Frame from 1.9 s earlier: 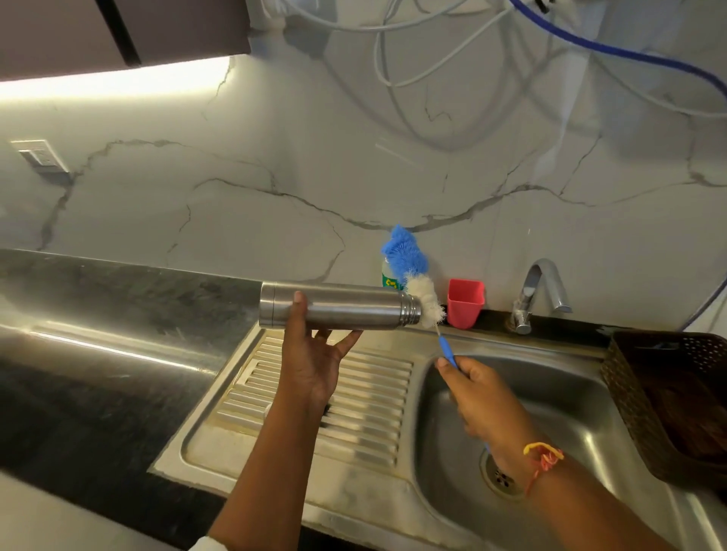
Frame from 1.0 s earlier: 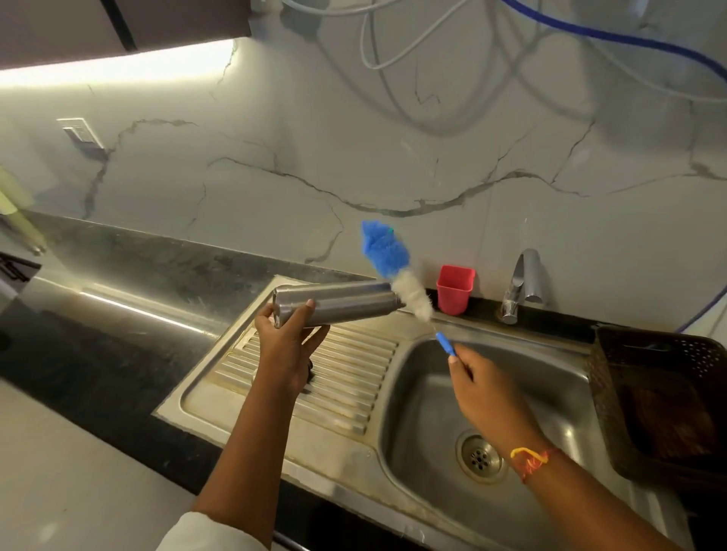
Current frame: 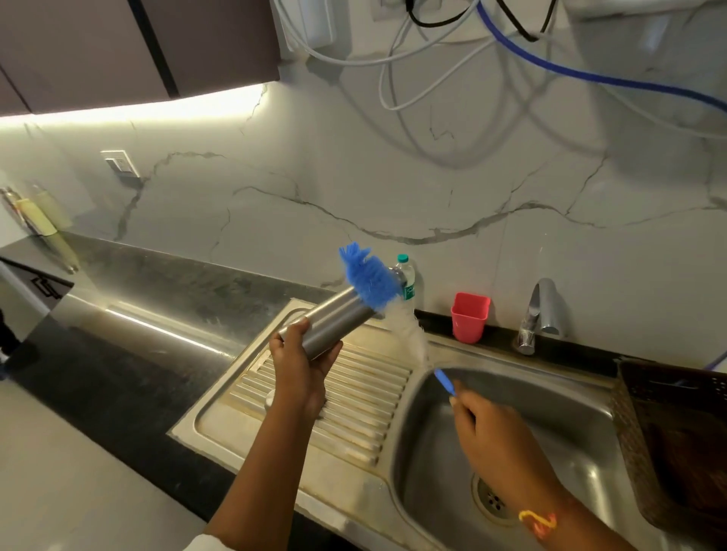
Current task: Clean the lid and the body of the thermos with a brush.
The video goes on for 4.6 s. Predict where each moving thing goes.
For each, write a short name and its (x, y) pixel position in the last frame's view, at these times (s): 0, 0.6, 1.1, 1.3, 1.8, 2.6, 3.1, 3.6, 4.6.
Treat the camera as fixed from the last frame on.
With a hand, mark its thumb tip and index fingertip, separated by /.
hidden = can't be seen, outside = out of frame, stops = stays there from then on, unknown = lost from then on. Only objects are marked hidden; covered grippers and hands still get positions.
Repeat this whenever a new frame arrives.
steel thermos body: (342, 314) (350, 314) (351, 313) (348, 314) (345, 321) (349, 322) (347, 322) (360, 314) (356, 308)
blue and white bottle brush: (407, 327) (395, 328) (397, 328) (408, 317) (426, 305) (401, 325) (415, 312) (419, 294) (415, 271)
left hand: (312, 322)/(301, 323) (317, 322)/(304, 319) (322, 325)/(301, 315) (322, 325)/(301, 316) (310, 325)/(294, 324) (344, 339)/(315, 313) (320, 327)/(306, 328) (334, 320)/(342, 332) (331, 334)/(377, 347)
right hand: (452, 391)/(445, 374) (454, 384)/(445, 371) (450, 388)/(442, 385) (452, 382)/(446, 384) (460, 369)/(451, 376) (454, 378)/(449, 389) (459, 368)/(454, 370) (456, 363)/(452, 348) (441, 348)/(430, 345)

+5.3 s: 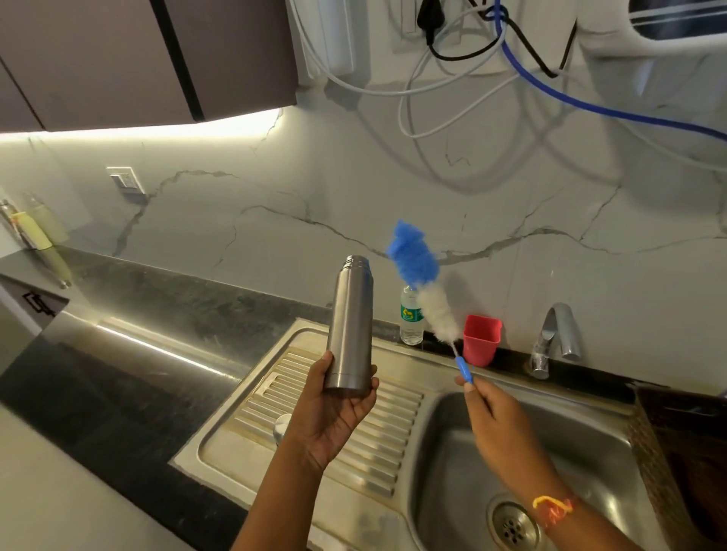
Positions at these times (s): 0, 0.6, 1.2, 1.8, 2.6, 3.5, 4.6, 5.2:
steel thermos body: (351, 326) (369, 327) (345, 302) (367, 315) (349, 322) (354, 317) (338, 306) (338, 303)
blue and white bottle brush: (437, 310) (387, 309) (358, 351) (356, 336) (396, 318) (373, 322) (355, 336) (347, 357)
left hand: (340, 356)/(366, 359) (356, 337)/(377, 343) (343, 327)/(348, 326) (357, 346)/(336, 317) (344, 350)/(328, 312) (326, 320)/(338, 331) (315, 323)/(350, 326) (309, 323)/(335, 329)
right hand: (467, 387)/(452, 379) (417, 374)/(411, 384) (385, 427)/(383, 426) (393, 404)/(390, 396) (421, 375)/(420, 384) (406, 387)/(404, 377) (405, 391)/(396, 375) (401, 403)/(393, 381)

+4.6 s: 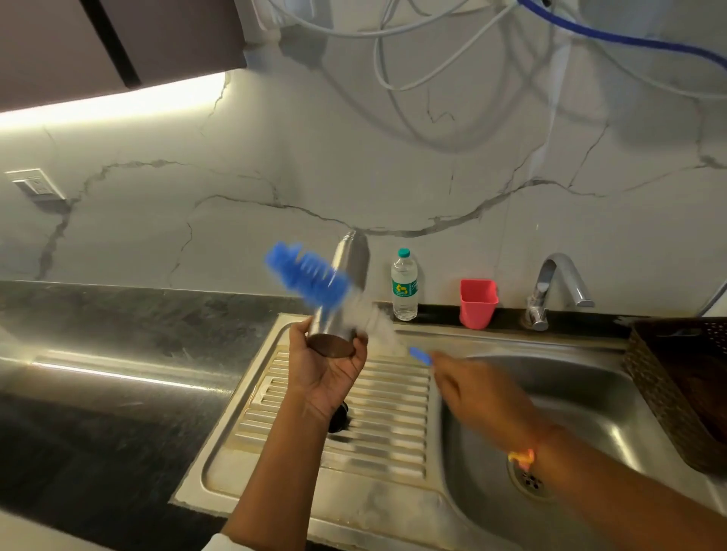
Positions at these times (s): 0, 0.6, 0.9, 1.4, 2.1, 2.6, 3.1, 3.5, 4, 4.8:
steel thermos body: (342, 292) (343, 289) (352, 304) (352, 323) (350, 322) (349, 320) (345, 322) (308, 326) (312, 323) (314, 309)
blue and white bottle brush: (368, 322) (363, 346) (390, 295) (379, 311) (389, 282) (373, 291) (365, 297) (362, 328) (346, 318) (361, 292)
left hand: (321, 315)/(358, 312) (314, 317)/(344, 318) (326, 322)/(364, 327) (347, 325)/(364, 317) (336, 314)/(367, 319) (334, 311)/(361, 312) (332, 320)/(354, 313) (293, 308)/(317, 305) (291, 311)/(320, 306) (288, 307)/(314, 297)
right hand: (435, 370)/(421, 355) (433, 383)/(418, 362) (441, 355)/(431, 341) (435, 370)/(425, 346) (429, 334)/(424, 333) (414, 340)/(415, 352) (407, 342)/(409, 357) (417, 378)/(417, 393) (389, 370)/(388, 384) (411, 354)/(401, 350)

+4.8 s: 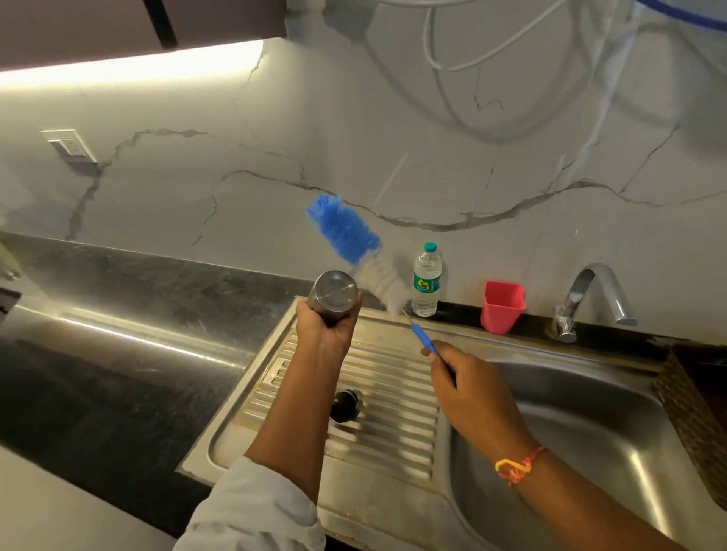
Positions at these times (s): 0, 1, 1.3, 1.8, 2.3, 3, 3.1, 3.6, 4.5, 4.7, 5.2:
steel thermos body: (333, 296) (337, 301) (332, 293) (365, 293) (359, 301) (370, 315) (378, 313) (373, 308) (332, 303) (306, 301) (287, 309)
blue and white bottle brush: (385, 285) (372, 307) (387, 310) (371, 314) (402, 310) (405, 300) (407, 302) (428, 289) (429, 313) (445, 310) (404, 304)
left hand: (307, 292)/(334, 285) (349, 289)/(351, 279) (324, 287)/(346, 281) (352, 280)/(360, 295) (358, 292)/(374, 299) (390, 335)/(363, 299) (394, 346)/(370, 301) (371, 341)/(352, 291) (336, 335)/(316, 290) (311, 333)/(293, 290) (293, 340)/(281, 298)
right hand: (432, 356)/(421, 349) (429, 370)/(419, 348) (436, 375)/(426, 358) (427, 380)/(417, 363) (441, 375)/(428, 378) (447, 373)/(444, 394) (448, 364)/(446, 385) (464, 357)/(461, 379) (482, 373)/(472, 374) (500, 375)/(490, 369) (472, 327)/(471, 336)

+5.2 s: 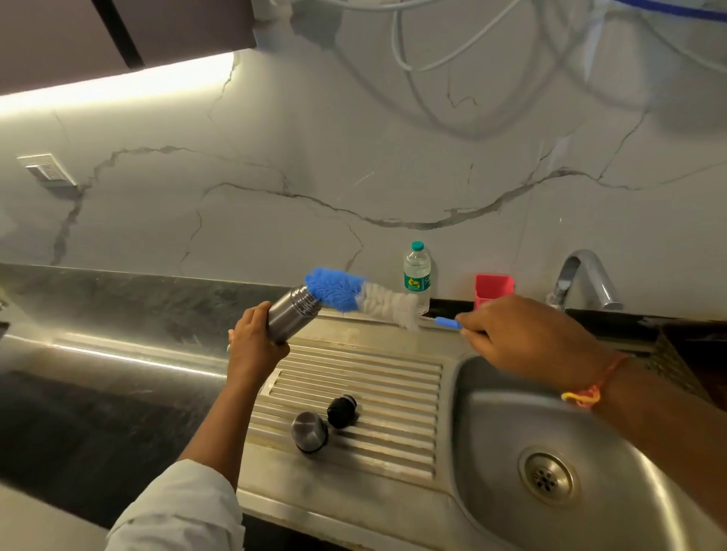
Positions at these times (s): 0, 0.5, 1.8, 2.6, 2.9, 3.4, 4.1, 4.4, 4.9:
steel thermos body: (278, 319) (262, 320) (288, 319) (319, 320) (311, 317) (301, 335) (288, 334) (286, 337) (283, 344)
blue and white bottle brush: (392, 306) (377, 280) (366, 307) (378, 335) (370, 338) (361, 335) (370, 339) (373, 341) (374, 346)
left hand: (287, 350)/(271, 309) (269, 346)/(260, 306) (294, 347)/(290, 305) (320, 343)/(322, 299) (310, 342)/(309, 297) (300, 361)/(308, 316) (285, 363)/(292, 318) (283, 367)/(289, 322) (282, 374)/(289, 327)
right hand: (460, 324)/(461, 332) (446, 269)/(449, 276) (418, 303)/(426, 323) (386, 335)/(394, 356) (389, 340)/(390, 365) (407, 339)/(416, 337) (426, 341)/(453, 357) (430, 346)/(452, 363) (431, 348)/(448, 361)

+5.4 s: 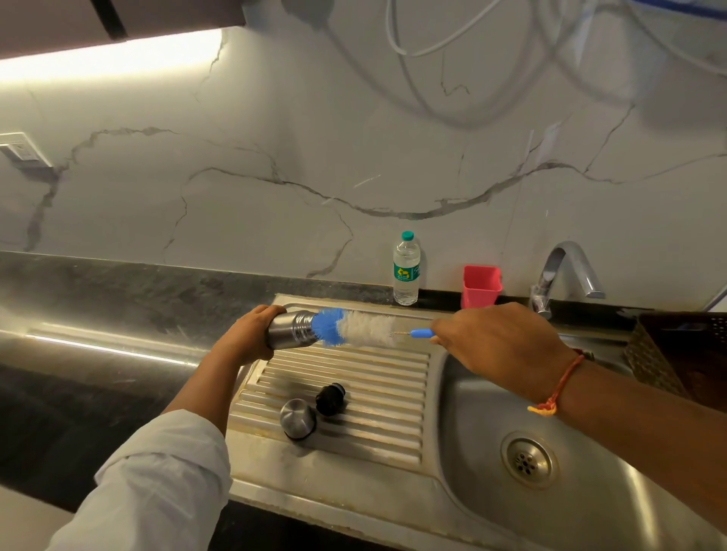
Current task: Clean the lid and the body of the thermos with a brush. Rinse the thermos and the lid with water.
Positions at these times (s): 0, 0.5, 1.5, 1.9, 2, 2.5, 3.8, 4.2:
steel thermos body: (275, 332) (271, 314) (308, 302) (389, 298) (406, 299) (436, 312) (454, 329) (463, 333)
blue and white bottle brush: (371, 331) (382, 324) (427, 300) (487, 251) (502, 241) (516, 247) (490, 257) (494, 257)
left hand: (269, 358)/(285, 316) (266, 342)/(276, 300) (319, 330)/(306, 291) (404, 332)/(386, 299) (420, 333)/(401, 300) (451, 345)/(432, 308) (474, 361)/(454, 321) (485, 367)/(464, 322)
right hand: (438, 341)/(449, 340) (438, 330)/(445, 349) (489, 316)/(492, 329) (558, 237)/(553, 238) (580, 214)/(572, 217) (553, 203)/(555, 214) (506, 227)/(509, 215) (510, 220)/(504, 212)

